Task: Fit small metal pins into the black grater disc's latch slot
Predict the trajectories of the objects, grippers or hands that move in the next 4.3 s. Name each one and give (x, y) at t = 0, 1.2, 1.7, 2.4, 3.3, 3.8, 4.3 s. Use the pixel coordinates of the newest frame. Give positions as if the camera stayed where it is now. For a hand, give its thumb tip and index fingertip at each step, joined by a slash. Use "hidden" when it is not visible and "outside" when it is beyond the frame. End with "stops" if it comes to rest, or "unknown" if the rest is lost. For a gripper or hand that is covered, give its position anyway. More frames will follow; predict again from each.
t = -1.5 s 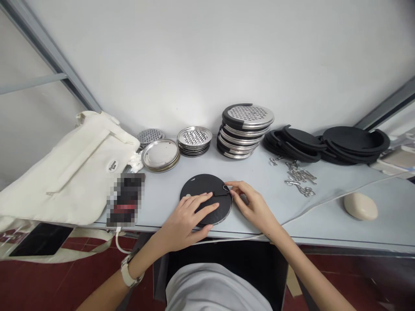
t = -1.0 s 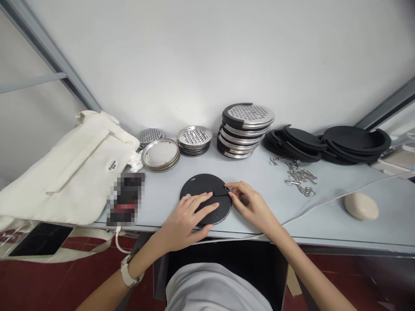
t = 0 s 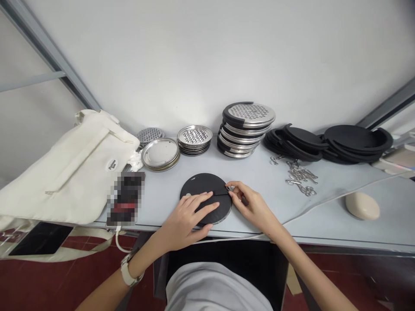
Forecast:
left hand: (208, 224)/(219, 206) (208, 224)/(219, 205) (208, 224)/(220, 205) (210, 223)/(220, 206) (225, 171)/(218, 176) (219, 167)/(214, 166) unknown
right hand: (231, 193)/(225, 187) (232, 192)/(227, 187) (231, 193)/(224, 185) (231, 192)/(226, 189) (203, 192)/(204, 196) (161, 192)/(165, 195) (195, 165)/(194, 172)

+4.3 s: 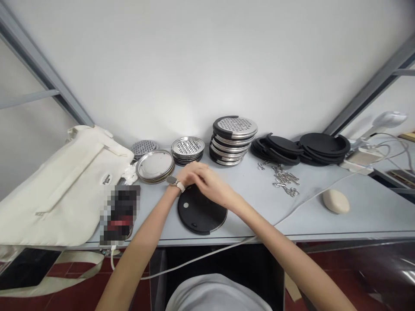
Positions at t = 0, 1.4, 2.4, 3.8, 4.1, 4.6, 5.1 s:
right hand: (191, 175)/(190, 182) (228, 189)/(225, 192) (224, 194)/(216, 191) (228, 189)/(225, 189) (224, 192)/(219, 191) (223, 194)/(218, 196) (222, 200)/(218, 197)

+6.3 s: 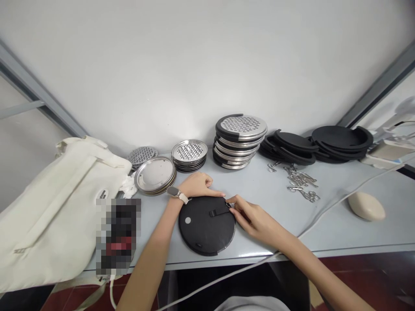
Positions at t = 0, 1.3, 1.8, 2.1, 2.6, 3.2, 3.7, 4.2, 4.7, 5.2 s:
left hand: (222, 194)/(202, 185) (214, 189)/(212, 185) (215, 190)/(213, 185) (215, 189)/(212, 185) (220, 193)/(202, 187) (221, 192)/(203, 188) (214, 190)/(213, 185) (214, 190)/(213, 185) (215, 191)/(213, 185) (222, 192)/(204, 190)

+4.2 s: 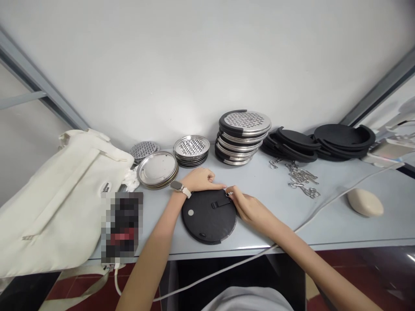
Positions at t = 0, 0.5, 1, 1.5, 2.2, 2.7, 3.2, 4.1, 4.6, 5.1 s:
left hand: (216, 186)/(214, 181) (216, 186)/(215, 180) (224, 187)/(206, 185) (224, 187)/(205, 182) (223, 186)/(207, 185) (216, 186)/(215, 182) (216, 186)/(214, 181) (216, 186)/(214, 182) (216, 186)/(215, 181) (220, 192)/(206, 185)

